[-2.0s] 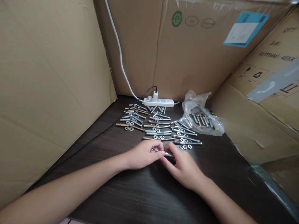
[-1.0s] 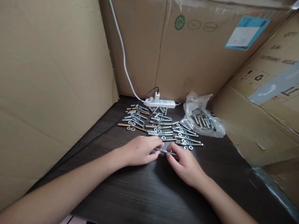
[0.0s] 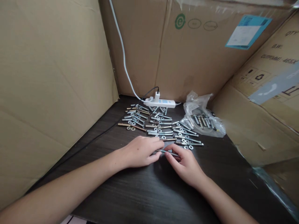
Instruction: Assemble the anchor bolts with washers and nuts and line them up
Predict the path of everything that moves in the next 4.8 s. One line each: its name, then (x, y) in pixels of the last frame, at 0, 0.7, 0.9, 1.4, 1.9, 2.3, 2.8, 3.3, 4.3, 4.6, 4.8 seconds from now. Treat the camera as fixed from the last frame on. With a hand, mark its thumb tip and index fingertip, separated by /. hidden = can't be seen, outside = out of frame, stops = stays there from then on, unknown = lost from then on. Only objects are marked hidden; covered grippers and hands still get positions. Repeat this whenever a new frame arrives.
long silver bolt: (167, 152) (167, 151) (167, 151) (151, 139) (130, 137) (134, 133) (134, 130) (127, 125) stops
left hand: (160, 152)/(159, 153) (159, 151)/(159, 151) (162, 153)/(160, 152) (148, 140)/(145, 143) (128, 136)/(125, 139) (131, 133)/(131, 134) (131, 132)/(129, 132) (127, 139)/(129, 142) (125, 134)/(129, 137) (124, 130)/(126, 134) (127, 130)/(129, 135)
right hand: (167, 154)/(164, 156) (166, 153)/(162, 150) (166, 153)/(161, 151) (171, 149)/(168, 142) (170, 150)/(166, 143) (169, 152)/(165, 144) (168, 153)/(164, 147) (167, 155)/(163, 149) (167, 156)/(163, 153) (167, 155)/(163, 153) (169, 153)/(165, 152)

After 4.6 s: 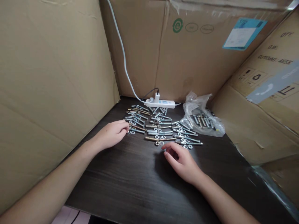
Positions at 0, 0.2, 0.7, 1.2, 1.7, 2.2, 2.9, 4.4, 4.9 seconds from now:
silver anchor bolt: hidden hidden hidden hidden (195, 123) (167, 141) (169, 142) (170, 144) (169, 145)
left hand: (125, 130)/(127, 134) (128, 130)/(130, 134) (148, 125)/(148, 131) (145, 126)/(146, 132) (150, 131)/(155, 133) (161, 142)/(164, 138) (163, 143)/(167, 141) (164, 141)/(165, 144) (164, 137)/(161, 146)
right hand: (166, 154)/(163, 152) (168, 151)/(164, 150) (196, 131)/(192, 130) (191, 118)/(193, 121) (188, 121)/(191, 124) (168, 144)/(167, 143) (167, 145)/(164, 142) (167, 147)/(165, 142) (166, 147)/(163, 140)

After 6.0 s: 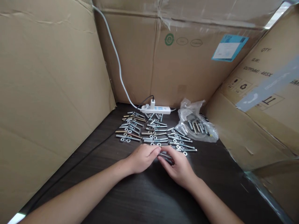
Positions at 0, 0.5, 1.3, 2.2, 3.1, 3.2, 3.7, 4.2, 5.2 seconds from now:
left hand: (160, 149)/(155, 159) (160, 153)/(162, 153) (160, 155)/(162, 153) (159, 155)/(161, 154) (159, 157)/(162, 153) (159, 157)/(162, 153) (160, 153)/(161, 154) stops

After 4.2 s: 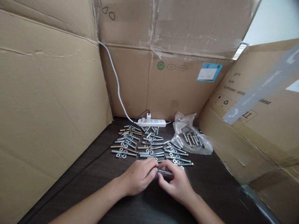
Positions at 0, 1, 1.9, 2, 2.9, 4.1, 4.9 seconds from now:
left hand: (156, 169)/(158, 173) (156, 169)/(157, 171) (155, 169)/(157, 169) (155, 173)/(157, 169) (154, 173)/(157, 167) (155, 173)/(159, 169) (157, 170)/(160, 167)

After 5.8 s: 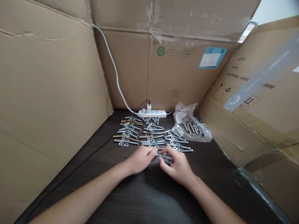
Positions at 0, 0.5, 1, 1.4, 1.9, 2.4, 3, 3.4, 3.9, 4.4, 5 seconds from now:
left hand: (158, 149)/(153, 161) (157, 158)/(159, 154) (158, 149)/(155, 160) (157, 148)/(154, 162) (158, 157)/(160, 155) (158, 151)/(156, 157) (160, 155)/(158, 157) (158, 150)/(157, 157) (160, 152)/(156, 159) (159, 154)/(156, 159) (158, 156)/(153, 161)
right hand: (162, 159)/(162, 157) (162, 158)/(163, 156) (161, 160)/(161, 158) (160, 161)/(160, 159) (162, 157)/(163, 155) (162, 156)/(162, 154) (158, 160)/(158, 156) (159, 159)/(161, 158) (161, 160)/(158, 162) (159, 158)/(160, 161) (158, 158)/(164, 166)

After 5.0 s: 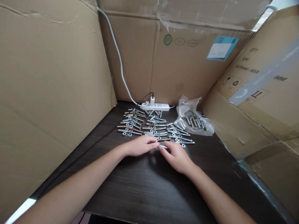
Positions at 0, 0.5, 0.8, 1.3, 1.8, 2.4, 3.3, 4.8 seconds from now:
silver anchor bolt: (164, 147) (163, 145) (165, 146) (162, 146) (162, 148) (138, 149) (130, 137) (129, 137)
left hand: (160, 145)/(155, 150) (156, 144)/(156, 144) (159, 149)/(162, 147) (155, 147)/(156, 148) (125, 137)/(126, 138) (119, 139)/(121, 137) (119, 137)/(120, 135) (120, 141)/(123, 146)
right hand: (160, 147)/(165, 155) (162, 145)/(164, 151) (162, 147)/(160, 149) (161, 146)/(161, 151) (160, 150)/(160, 150) (139, 151)/(140, 150) (134, 138)/(136, 138) (133, 140)/(133, 141)

